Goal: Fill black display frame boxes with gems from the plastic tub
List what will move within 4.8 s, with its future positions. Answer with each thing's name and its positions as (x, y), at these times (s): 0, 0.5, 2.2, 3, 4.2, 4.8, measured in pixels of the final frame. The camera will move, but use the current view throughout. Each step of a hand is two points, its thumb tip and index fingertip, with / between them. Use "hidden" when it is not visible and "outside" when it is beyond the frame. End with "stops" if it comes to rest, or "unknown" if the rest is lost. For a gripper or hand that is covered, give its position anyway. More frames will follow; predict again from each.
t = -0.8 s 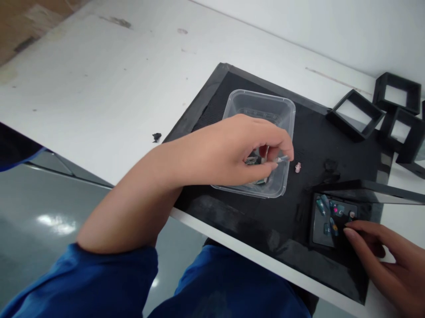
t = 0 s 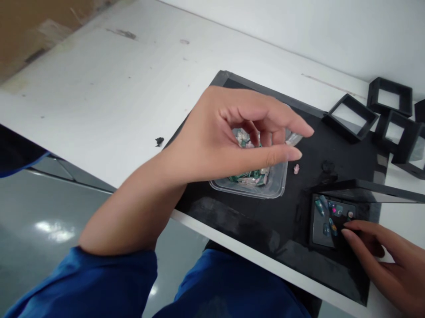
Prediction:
pale gray-green nail-shaped gem: (294, 139) (290, 149) outside (391, 309) (343, 232) (342, 233)
right hand: (345, 239)/(347, 229) (344, 240)/(345, 229) outside outside/(384, 299) (355, 240)/(350, 237) (354, 245)/(345, 239)

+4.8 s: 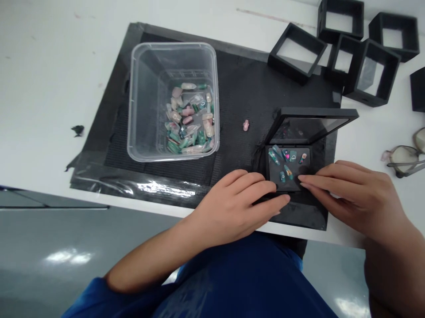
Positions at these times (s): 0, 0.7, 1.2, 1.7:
pale gray-green nail-shaped gem: (299, 178) (305, 172) (306, 170) (303, 170)
right hand: (310, 186)/(301, 182) (310, 186)/(304, 181) (312, 181)/(306, 179) (310, 177)/(307, 177)

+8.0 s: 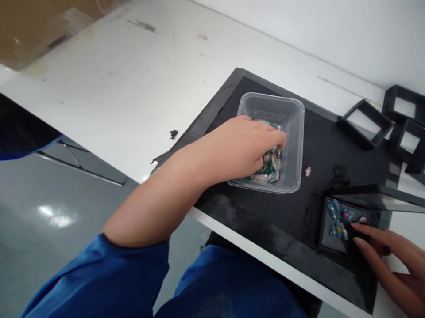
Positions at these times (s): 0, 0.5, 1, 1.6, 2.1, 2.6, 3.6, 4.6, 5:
small teal decorated nail-shaped gem: hidden hidden hidden hidden hidden hidden hidden (283, 135) (292, 138)
left hand: (259, 152)/(272, 156) (261, 154)/(274, 157) (263, 143)/(286, 129) (266, 162)/(283, 153) (271, 156)/(272, 165) (275, 147)/(269, 153) (273, 157)/(266, 157) (276, 142)/(273, 147) (280, 143)/(278, 152)

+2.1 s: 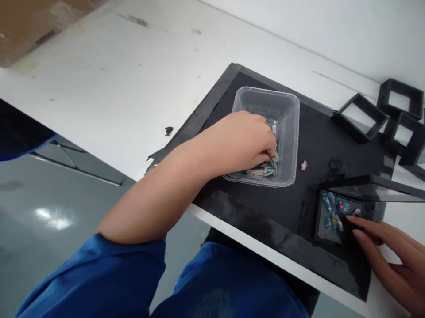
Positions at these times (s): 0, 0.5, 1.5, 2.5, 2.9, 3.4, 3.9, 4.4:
small teal decorated nail-shaped gem: hidden hidden hidden (278, 128) (286, 130) (305, 134) hidden outside
left hand: (267, 151)/(268, 160) (271, 141)/(264, 148) (269, 152)/(262, 152) (271, 136)/(269, 142) (275, 136)/(273, 146) (308, 122)/(293, 149) unknown
right hand: (357, 241)/(348, 221) (354, 240)/(348, 219) (355, 238)/(349, 217) (353, 240)/(346, 217) (353, 240)/(346, 217) (355, 238)/(347, 221) (389, 267)/(402, 254) (403, 285)/outside

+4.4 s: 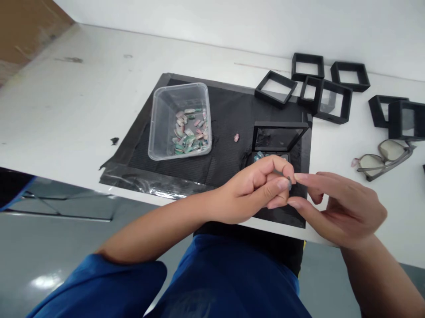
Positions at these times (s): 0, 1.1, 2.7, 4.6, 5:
small teal decorated nail-shaped gem: (290, 185) (283, 187) (277, 173) stops
left hand: (292, 182)/(292, 186) (281, 193)/(279, 184) (252, 194)/(253, 200) (197, 135)/(199, 145) (193, 129)/(192, 135)
right hand: (288, 195)/(292, 174) (278, 194)/(283, 191) (278, 179)/(275, 171) (303, 183)/(301, 174) (299, 180)/(293, 171)

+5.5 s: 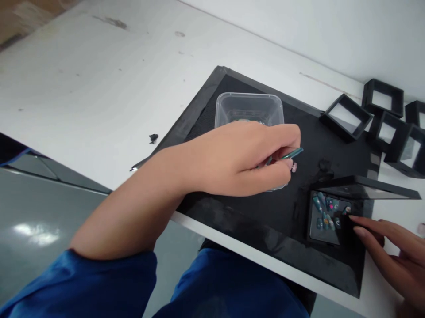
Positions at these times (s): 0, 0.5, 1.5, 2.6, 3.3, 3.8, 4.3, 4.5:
long dark teal nail-shaped gem: (293, 154) (304, 138) hidden (411, 294) (401, 275) (418, 288) outside (424, 283)
left hand: (283, 162)/(272, 166) (298, 148)/(268, 160) unknown
right hand: (360, 232)/(353, 222) (358, 229)/(351, 218) (370, 240)/(362, 231) (394, 291)/(421, 295) (379, 277)/(401, 272) (382, 270)/(414, 279) (389, 275)/outside (390, 272)/outside

